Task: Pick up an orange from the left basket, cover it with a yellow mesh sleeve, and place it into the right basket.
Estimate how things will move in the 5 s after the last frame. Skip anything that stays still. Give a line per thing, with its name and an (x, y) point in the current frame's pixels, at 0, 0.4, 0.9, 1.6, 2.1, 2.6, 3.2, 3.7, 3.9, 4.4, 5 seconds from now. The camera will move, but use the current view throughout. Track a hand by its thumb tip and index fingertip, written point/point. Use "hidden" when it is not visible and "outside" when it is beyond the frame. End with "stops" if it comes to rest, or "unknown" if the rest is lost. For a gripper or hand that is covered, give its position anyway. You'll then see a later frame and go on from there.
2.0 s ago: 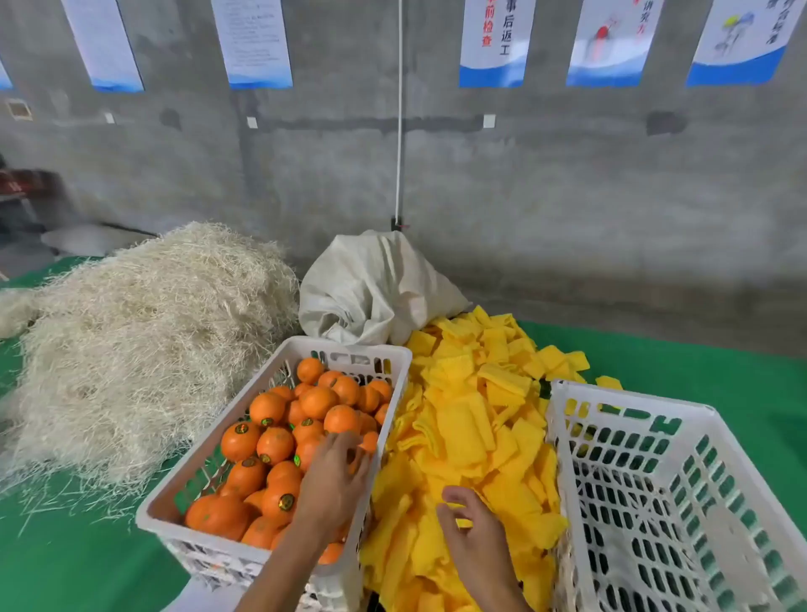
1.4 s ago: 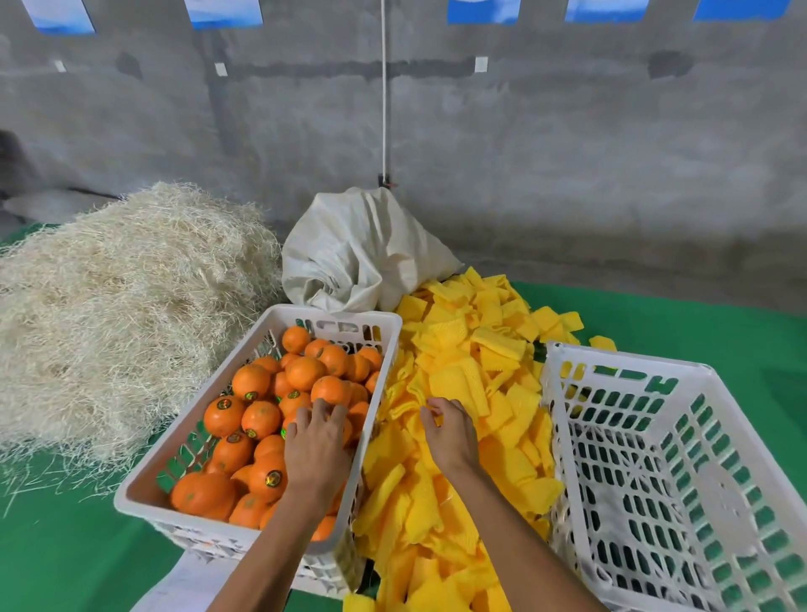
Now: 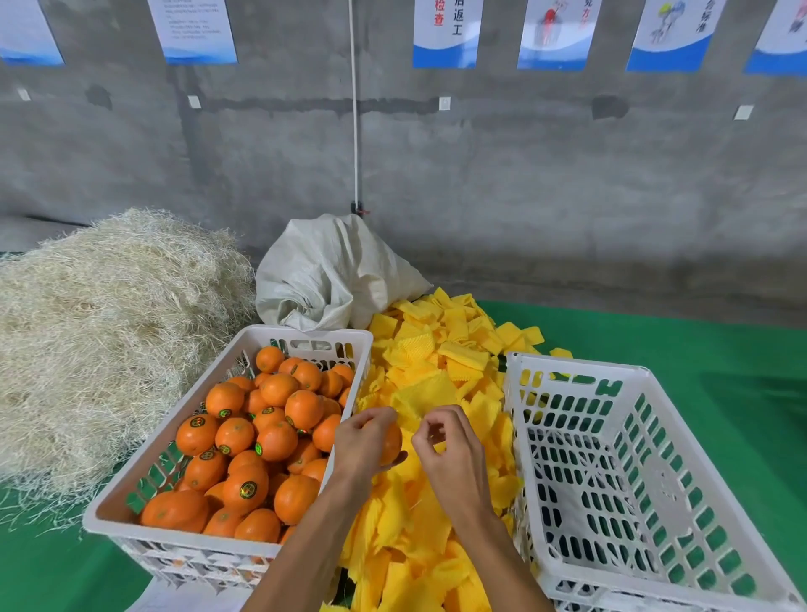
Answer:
orange: (388, 440) (392, 445) (414, 439) (440, 429) (447, 425) (432, 415) (421, 411) (415, 404) (415, 402) (414, 408) (421, 409)
yellow mesh sleeve: (424, 396) (417, 401) (394, 454) (419, 409) (421, 402) (416, 384) (423, 387) (429, 381) (429, 378) (426, 386) (421, 384)
left hand: (397, 411)/(399, 416) (404, 415)/(401, 424) (411, 410)/(405, 419) (408, 419)/(408, 435) (415, 411)/(418, 428) (426, 403)/(417, 406) (433, 415)/(416, 382) (425, 401)/(405, 379) (422, 397)/(409, 386) (436, 412)/(406, 380) (445, 421)/(405, 368)
right hand: (424, 428)/(425, 427) (383, 470)/(397, 414) (400, 454)/(417, 417) (420, 421)/(429, 410) (427, 422)/(458, 410) (431, 415)/(440, 384) (451, 415)/(446, 408) (440, 405)/(445, 398) (429, 406)/(435, 380) (447, 419)/(448, 403) (442, 392)/(433, 376)

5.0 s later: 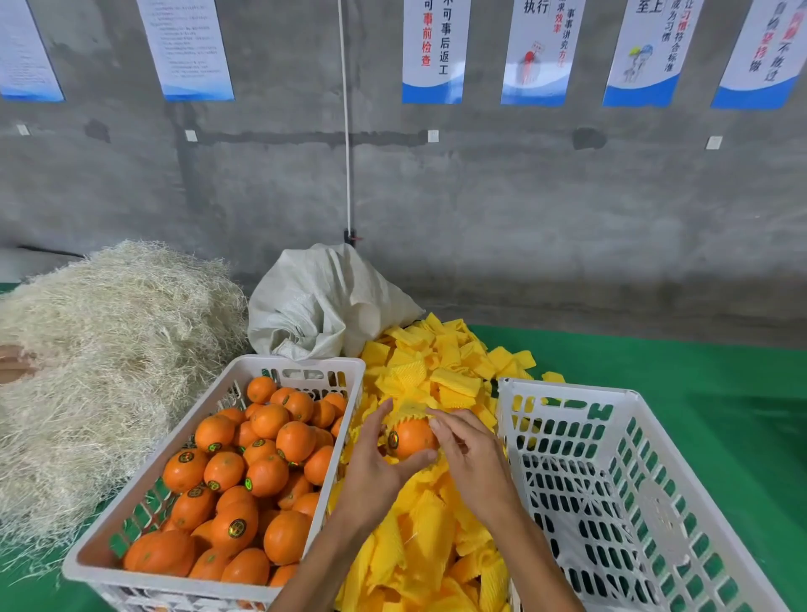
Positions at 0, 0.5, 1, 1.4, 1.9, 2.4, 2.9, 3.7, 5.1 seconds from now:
orange: (412, 439) (406, 442) (417, 450) (416, 452) (421, 448) (416, 451) (404, 449) (538, 454) (602, 599)
yellow mesh sleeve: (412, 414) (411, 420) (411, 429) (412, 436) (415, 436) (411, 440) (403, 443) (531, 451) (602, 598)
orange: (295, 442) (295, 442) (295, 442) (295, 442) (295, 442) (295, 442) (295, 442) (296, 434) (384, 435)
left hand: (436, 451)/(397, 398) (436, 447)/(402, 417) (442, 461)/(417, 411) (435, 443)/(413, 422) (439, 451)/(404, 407) (434, 454)/(415, 422) (422, 449)/(388, 409) (337, 438)/(329, 415) (411, 417)/(394, 421)
right hand: (433, 422)/(424, 406) (432, 432)/(430, 428) (433, 428)/(429, 420) (436, 440)/(433, 438) (442, 438)/(438, 428) (445, 436)/(439, 426) (435, 462)/(431, 439) (523, 465)/(538, 431) (418, 425)/(415, 426)

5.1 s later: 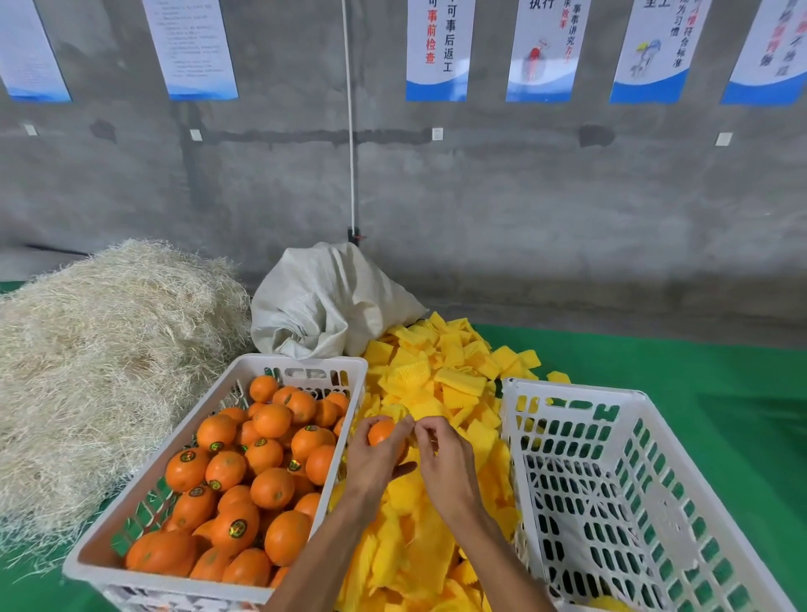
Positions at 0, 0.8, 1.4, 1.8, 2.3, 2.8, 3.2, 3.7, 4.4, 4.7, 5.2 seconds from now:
orange: (385, 437) (371, 445) (375, 447) (372, 464) (380, 482) (396, 470) (405, 449) (416, 445) (441, 437) (439, 438) (433, 454)
yellow mesh sleeve: (425, 410) (422, 450) (415, 442) (417, 449) (441, 460) (422, 449) (419, 449) (421, 442) (452, 436) (447, 437) (437, 458)
left hand: (413, 418)/(396, 421) (396, 428)/(384, 426) (404, 439)/(391, 428) (393, 440)/(391, 443) (407, 450)/(389, 457) (401, 432)/(412, 434) (438, 445)/(419, 422) (396, 424)/(411, 424) (425, 412)/(426, 419) (432, 423)/(423, 410) (415, 415)/(425, 425)
right hand: (420, 426)/(417, 427) (431, 440)/(415, 440) (414, 447)/(424, 462) (429, 442)/(417, 439) (454, 410)/(462, 463) (433, 433)/(429, 448) (416, 463)/(408, 446) (400, 463)/(432, 415) (434, 444)/(461, 425) (444, 447)/(459, 429) (456, 431)/(440, 435)

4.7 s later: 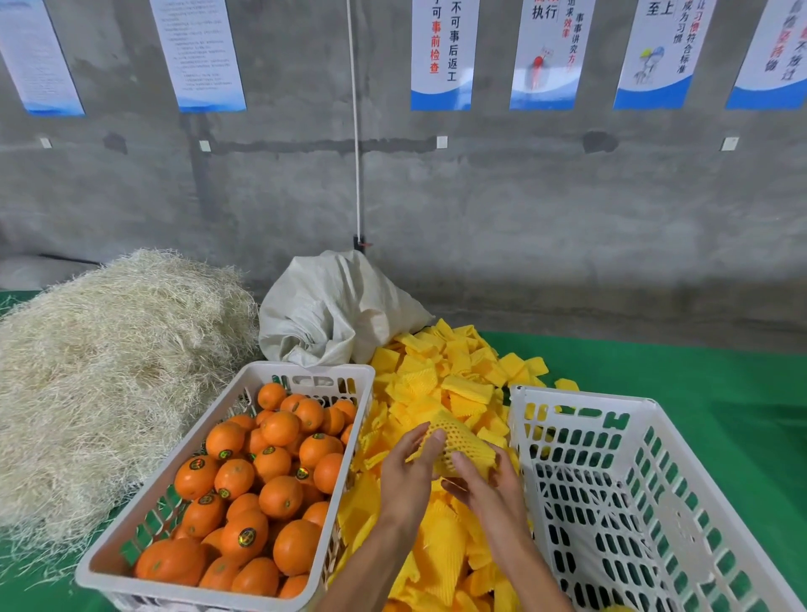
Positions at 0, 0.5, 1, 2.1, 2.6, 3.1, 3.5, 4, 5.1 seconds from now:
orange: (449, 447) (442, 462) (450, 478) (445, 466) (440, 447) (452, 457) (463, 446) (462, 438) (507, 434)
yellow mesh sleeve: (455, 445) (446, 467) (450, 478) (445, 473) (440, 446) (452, 456) (463, 443) (461, 437) (505, 432)
left hand: (440, 432)/(431, 419) (424, 424)/(434, 433) (427, 440)/(438, 452) (417, 426)/(447, 439) (427, 429)/(430, 443) (457, 457)/(447, 443) (472, 459)/(462, 434) (460, 447)/(453, 456) (465, 432)/(463, 426)
right hand: (453, 456)/(467, 438) (465, 439)/(448, 443) (469, 435)/(462, 455) (476, 425)/(468, 440) (470, 424)/(466, 435) (484, 423)/(488, 452) (491, 418)/(497, 437) (482, 418)/(474, 425) (491, 426)/(542, 420)

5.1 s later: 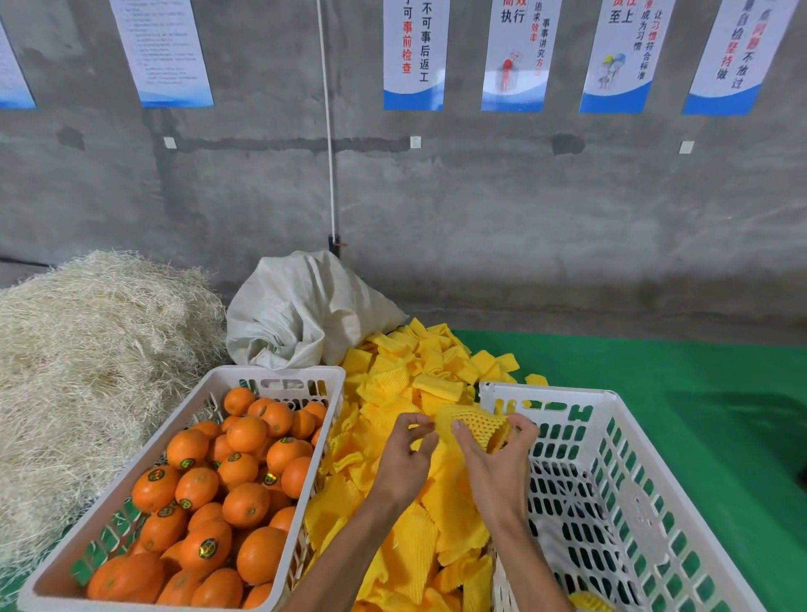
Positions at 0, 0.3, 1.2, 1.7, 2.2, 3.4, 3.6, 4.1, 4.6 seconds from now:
orange: (474, 430) (491, 439) (541, 465) stops
yellow mesh sleeve: (472, 428) (540, 507) (543, 465) stops
orange: (289, 456) (289, 456) (286, 453) (339, 421) (362, 448) (365, 478) (370, 493) (376, 507) (367, 452)
yellow mesh sleeve: hidden hidden (404, 441) (383, 413) (377, 423) (397, 457) (396, 467) (412, 484) (445, 436)
left hand: (432, 430)/(430, 424) (387, 426)/(377, 408) (314, 472)/(322, 455) (348, 405)/(346, 420) (390, 425)/(363, 422) (383, 448)/(383, 445) (385, 451)/(392, 462) (395, 456)/(404, 464) (370, 433)/(374, 408)
right hand: (456, 423)/(505, 415) (467, 448)/(487, 416) (411, 465)/(414, 440) (399, 417)/(396, 416) (394, 427)/(396, 436) (412, 449)/(403, 447) (405, 447)/(393, 452) (408, 450)/(395, 467) (432, 423)/(453, 426)

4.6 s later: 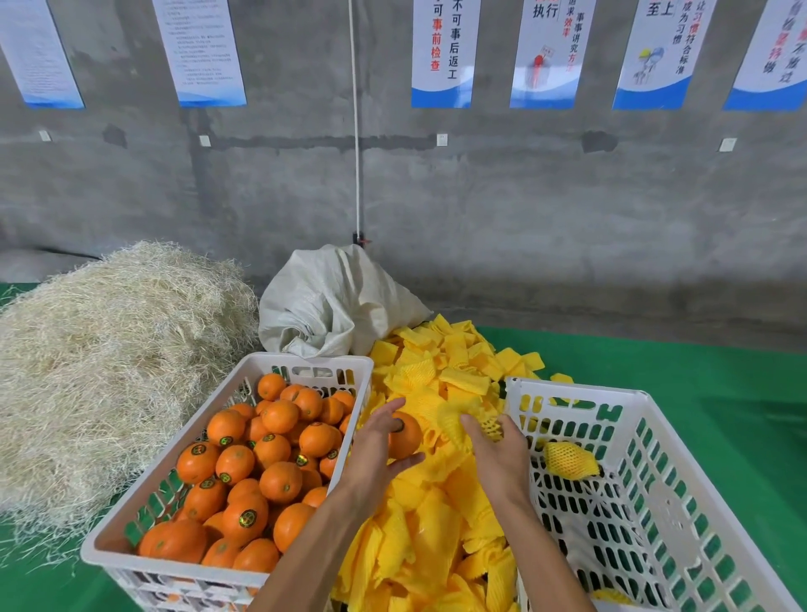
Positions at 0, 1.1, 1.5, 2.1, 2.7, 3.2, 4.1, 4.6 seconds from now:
orange: (401, 434) (425, 434) (403, 431) (428, 416) (423, 410) (431, 418) (432, 418) (428, 403)
yellow mesh sleeve: (474, 425) (447, 422) (423, 415) (436, 397) (413, 395) (424, 402) (428, 407) (429, 398)
left hand: (402, 417)/(406, 395) (425, 415)/(430, 425) (405, 404)/(405, 429) (442, 423)/(409, 393) (439, 412)/(403, 392) (445, 433)/(426, 380) (451, 424)/(424, 378) (444, 424)/(420, 381)
right hand: (462, 411)/(482, 416) (447, 428)/(442, 412) (423, 416)/(422, 416) (459, 409)/(460, 421) (458, 410)/(458, 415) (446, 403)/(439, 386) (448, 414)/(445, 393) (444, 424)/(453, 392)

